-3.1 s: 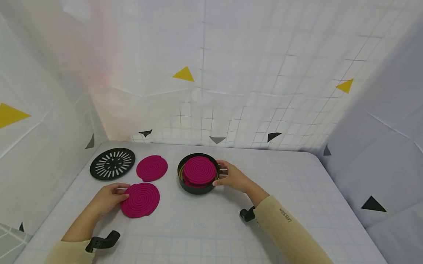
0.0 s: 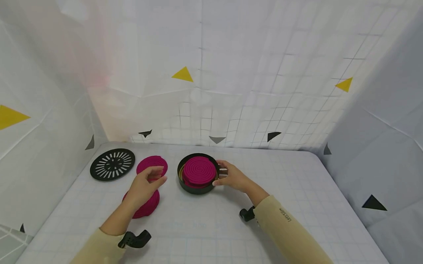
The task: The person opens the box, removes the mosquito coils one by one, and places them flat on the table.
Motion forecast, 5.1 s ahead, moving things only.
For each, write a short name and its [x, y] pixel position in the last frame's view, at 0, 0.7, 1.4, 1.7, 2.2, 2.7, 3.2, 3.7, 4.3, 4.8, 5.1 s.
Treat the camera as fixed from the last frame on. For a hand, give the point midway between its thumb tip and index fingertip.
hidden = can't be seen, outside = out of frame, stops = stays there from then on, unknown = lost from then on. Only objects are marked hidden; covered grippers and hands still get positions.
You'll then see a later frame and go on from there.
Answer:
left hand: [169, 173] [184, 168] [188, 168] stops
right hand: [218, 172] [218, 172] [219, 172] [218, 172] [218, 172] [218, 172] [218, 172] [218, 168] [212, 165] [208, 164] [206, 164]

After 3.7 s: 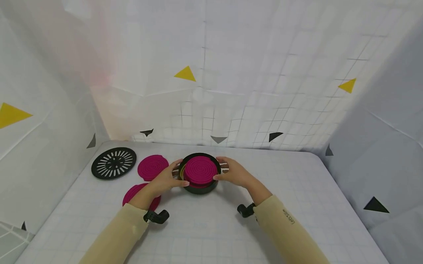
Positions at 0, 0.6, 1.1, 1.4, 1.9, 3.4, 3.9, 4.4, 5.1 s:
right hand: [219, 168] [214, 165] [210, 164] [207, 163] [205, 164] [209, 162] stops

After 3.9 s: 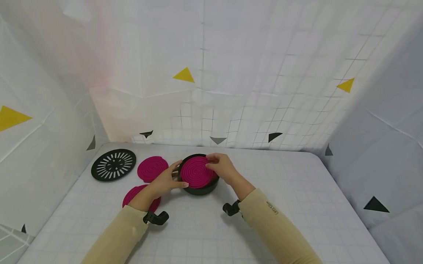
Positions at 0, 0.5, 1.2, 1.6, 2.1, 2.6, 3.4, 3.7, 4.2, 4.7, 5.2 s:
magenta mosquito coil: [198, 172] [198, 171] [198, 171] [201, 170] [210, 168] [222, 167] [239, 164] stops
right hand: [210, 162] [210, 161] [209, 161] [212, 160] [223, 158] [237, 158] [256, 158] [255, 159] [253, 158] stops

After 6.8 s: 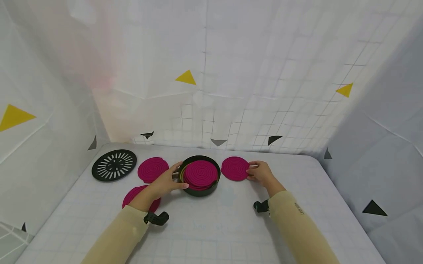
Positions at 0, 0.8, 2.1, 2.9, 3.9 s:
right hand: [252, 168] [255, 169] [240, 166] [221, 166] [207, 163]

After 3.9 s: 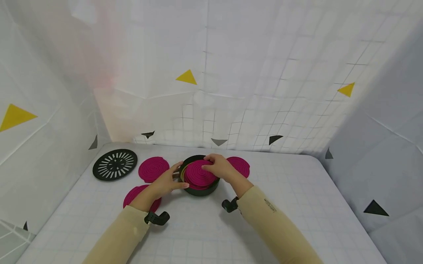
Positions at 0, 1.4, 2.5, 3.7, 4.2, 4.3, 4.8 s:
magenta mosquito coil: [202, 173] [198, 175] [198, 173] [198, 172] [203, 169] [205, 168] [219, 165]
right hand: [207, 163] [205, 164] [207, 161] [207, 162] [212, 156] [214, 155] [229, 153]

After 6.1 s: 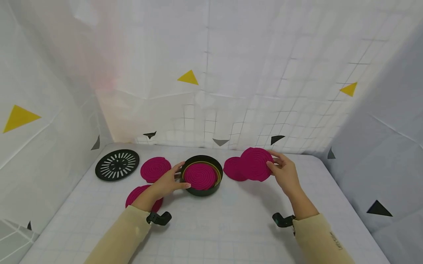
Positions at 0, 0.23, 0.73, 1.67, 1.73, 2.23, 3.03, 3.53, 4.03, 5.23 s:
magenta mosquito coil: [256, 164] [261, 165] [268, 167] [269, 167] [269, 167] [269, 168] [269, 169] stops
right hand: [272, 156] [277, 158] [284, 161] [286, 162] [286, 163] [285, 164] [285, 167] [285, 169] [287, 170] [289, 171]

